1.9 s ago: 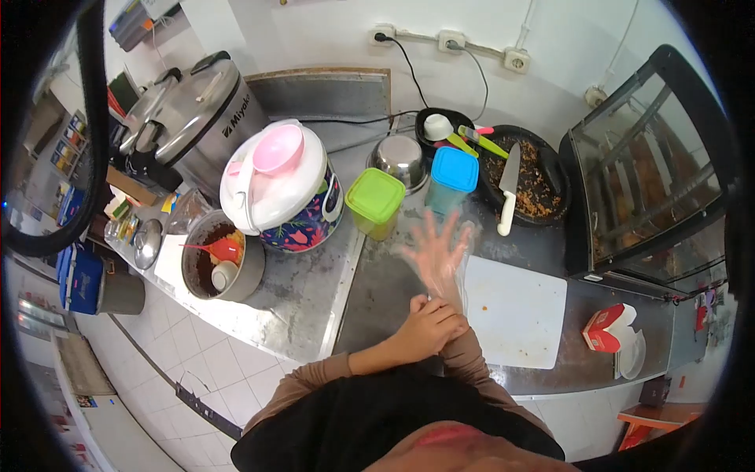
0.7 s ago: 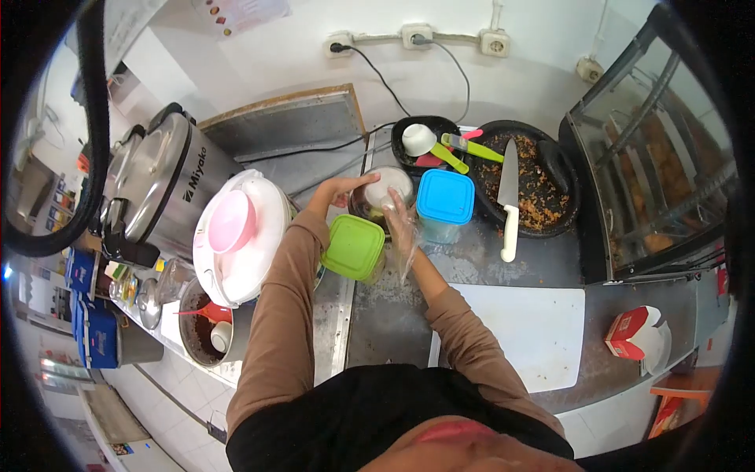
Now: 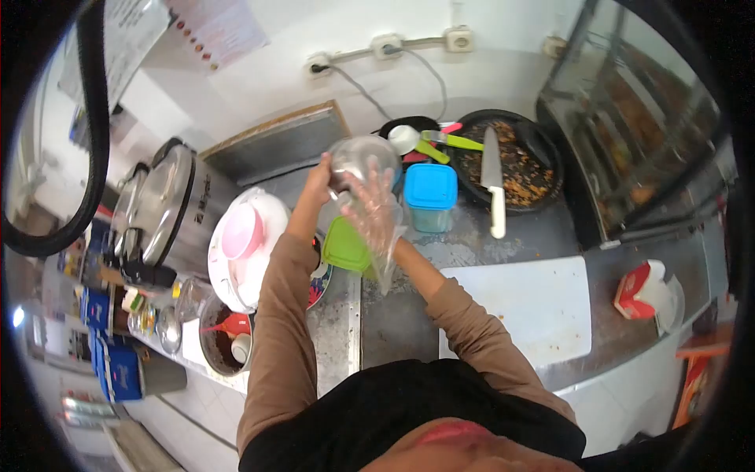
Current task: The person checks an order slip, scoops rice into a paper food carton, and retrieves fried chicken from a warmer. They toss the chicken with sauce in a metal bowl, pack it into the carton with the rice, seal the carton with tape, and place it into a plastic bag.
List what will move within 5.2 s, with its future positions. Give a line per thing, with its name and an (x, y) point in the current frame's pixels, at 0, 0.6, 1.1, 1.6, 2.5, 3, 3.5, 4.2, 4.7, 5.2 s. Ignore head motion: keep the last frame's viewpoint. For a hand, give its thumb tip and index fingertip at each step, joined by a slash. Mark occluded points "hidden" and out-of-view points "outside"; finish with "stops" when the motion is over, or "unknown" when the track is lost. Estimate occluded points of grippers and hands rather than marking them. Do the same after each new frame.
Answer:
steel mixing bowl: (363, 169) (570, 386) (630, 384) (612, 317) (607, 307) stops
sliding glass warmer door: (655, 136) (655, 136) (655, 136) (655, 136) (692, 168) hidden hidden hidden hidden hidden
left hand: (326, 150)/(340, 162) (512, 412)/(535, 395) (608, 410)/(617, 400) (610, 351)/(614, 339) unknown
right hand: (341, 210)/(350, 174) (580, 409)/(560, 401) (639, 384)/(630, 377) (660, 306)/(662, 300) (680, 204)/(680, 202) (705, 199)/(708, 209) (698, 207)/(700, 203) (677, 145)/(676, 144) (675, 140)/(672, 144) (700, 177)/(695, 167)

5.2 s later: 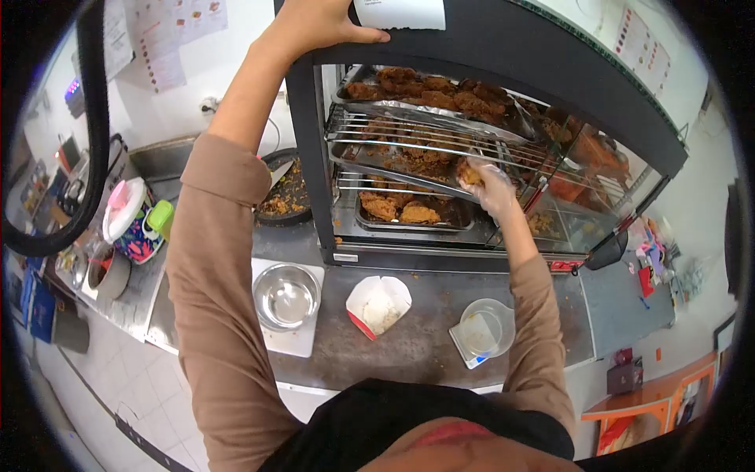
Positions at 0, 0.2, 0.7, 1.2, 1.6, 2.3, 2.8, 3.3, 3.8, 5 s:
steel mixing bowl: (285, 296) (285, 296) (285, 296) (285, 296) (285, 296) (286, 298) (276, 381) outside hidden hidden
fried chicken piece: (470, 173) (487, 186) (527, 320) (531, 337) (492, 330) (478, 331) (315, 402) outside hidden hidden
sliding glass warmer door: (590, 195) (590, 195) (580, 188) (542, 185) (466, 164) (424, 168) (424, 168) hidden hidden hidden
left hand: (381, 33)/outside (406, 41)/outside (531, 218)/(534, 208) (470, 205)/(473, 200) (387, 192)/(400, 183) (270, 307)/(244, 310) (277, 416)/(262, 404) outside unknown
right hand: (468, 172)/(468, 164) (490, 186)/(484, 169) (541, 332)/(532, 299) (542, 351)/(539, 323) (505, 346)/(505, 316) (497, 349)/(493, 313) (329, 409)/(319, 386) outside unknown

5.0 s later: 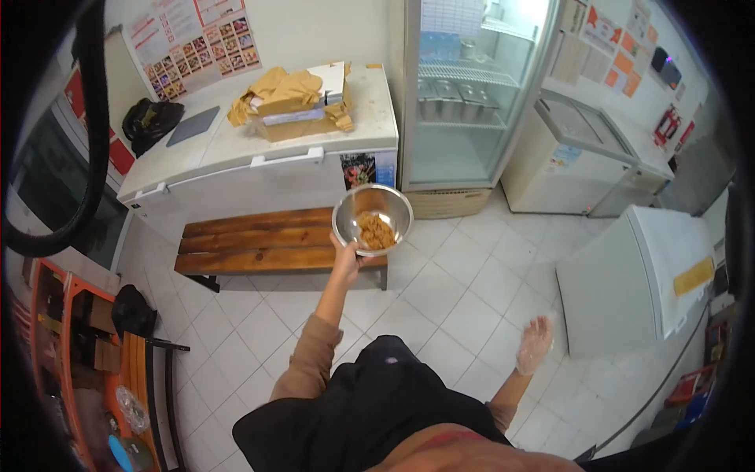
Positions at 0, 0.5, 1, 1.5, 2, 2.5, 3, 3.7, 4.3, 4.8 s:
steel mixing bowl: (373, 219) (371, 116) (371, 109) stops
fried chicken piece: (375, 231) (374, 117) (372, 110) stops
glass refrigerator door: (466, 88) (466, 88) (476, 68) (519, 82) (571, 112) stops
steel sauce container lid: hidden hidden hidden (446, 63) (448, 94) (427, 86) (423, 90) stops
left hand: (362, 241)/(343, 225) (369, 120)/(356, 122) (406, 49)/(402, 53) (424, 97)/(436, 106) (452, 96)/(450, 96) (433, 85)/(431, 82) (454, 98)/(452, 96) (441, 93)/(444, 94) (432, 97)/(437, 98) (435, 103)/(440, 103)
right hand: (535, 332)/(546, 316) (529, 183)/(525, 184) (540, 145)/(537, 144) (530, 79)/(536, 75) (548, 97)/(556, 96) (526, 182)/(523, 186) (486, 153)/(482, 153) (465, 120)/(463, 120) (477, 95)/(468, 96) (469, 87)/(454, 86)

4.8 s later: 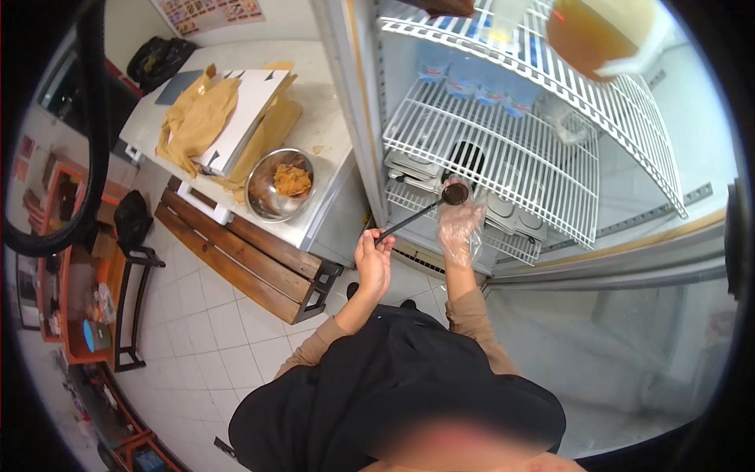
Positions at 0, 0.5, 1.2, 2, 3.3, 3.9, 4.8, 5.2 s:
black sauce ladle: (421, 212) (254, 195) (255, 195) (234, 188) (243, 193) (368, 223) (443, 189) (432, 191)
left hand: (364, 231)/(375, 235) (220, 240)/(232, 231) (231, 238)/(233, 232) (209, 223)/(213, 220) (208, 229)/(216, 229) (304, 221)/(318, 222) (426, 188)/(435, 191) (406, 203)/(415, 201)
right hand: (487, 200)/(462, 181) (355, 177)/(332, 172) (382, 197)/(363, 192) (361, 190)/(345, 184) (379, 214)/(366, 211) (424, 211)/(404, 199) (483, 276)/(467, 265) (475, 274)/(460, 262)

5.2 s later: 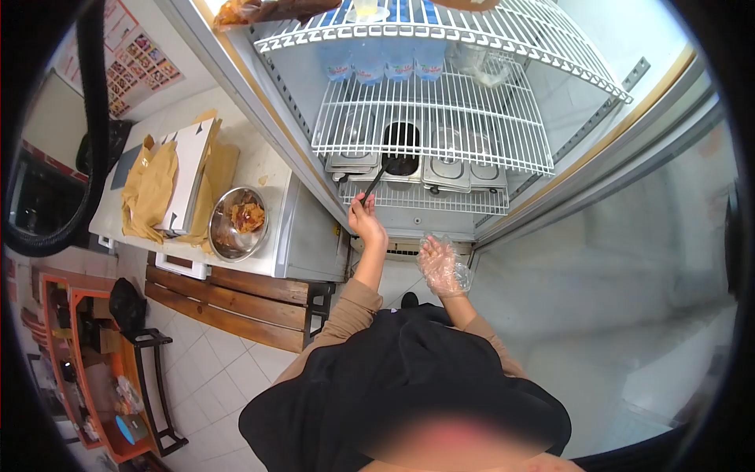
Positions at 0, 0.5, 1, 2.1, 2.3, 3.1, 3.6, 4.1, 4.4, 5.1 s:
black sauce ladle: (376, 179) (370, 189) (309, 228) (216, 247) (210, 246) (207, 249) (211, 235) (308, 202) (362, 167) (389, 183)
left hand: (353, 199)/(361, 195) (331, 218)/(339, 215) (253, 270)/(263, 266) (172, 276)/(183, 273) (168, 271)/(180, 268) (167, 275)/(180, 273) (181, 273)/(187, 270) (248, 225)/(259, 225) (332, 167)/(342, 169) (370, 141)/(368, 132)
right hand: (448, 242)/(429, 237) (414, 184)/(393, 180) (354, 190)/(331, 186) (233, 240)/(226, 223) (235, 246)/(225, 219) (233, 243)/(228, 221) (235, 218)/(240, 213) (247, 239)/(247, 227) (252, 249)/(249, 237) (264, 261)/(258, 249)

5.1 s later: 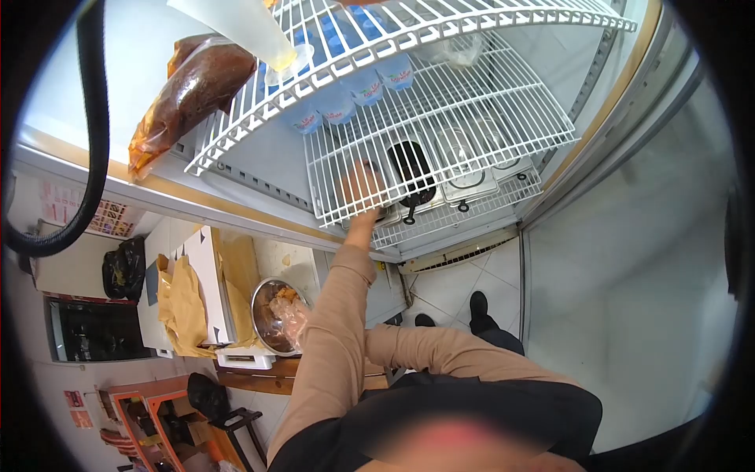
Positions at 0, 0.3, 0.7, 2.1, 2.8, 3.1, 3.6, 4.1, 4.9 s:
steel mixing bowl: (281, 316) (281, 316) (281, 316) (281, 316) (281, 316) (281, 316) (272, 327) (316, 451) outside
fried chicken piece: (285, 297) (285, 300) hidden (278, 307) (278, 307) (278, 313) (285, 330) (329, 443) outside
glass refrigerator door: (631, 271) (631, 271) (631, 271) outside (248, 315) (248, 315) (248, 315) (248, 315) hidden
steel sauce container lid: (363, 184) (407, 168) (406, 190) (406, 190) hidden hidden hidden hidden hidden
left hand: (373, 179)/(367, 170) (416, 182)/(407, 167) (470, 318)/(466, 299) outside (288, 389)/(289, 385) (301, 360)/(295, 348) (289, 353)/(288, 345) (340, 461)/(336, 455) outside
right hand: (318, 348)/(308, 337) (310, 346)/(300, 335) (263, 342)/(253, 327) (284, 324)/(270, 303) (243, 313)/(247, 311) (263, 333)/(245, 313) (276, 354)/(258, 341) (322, 453)/(307, 461) outside

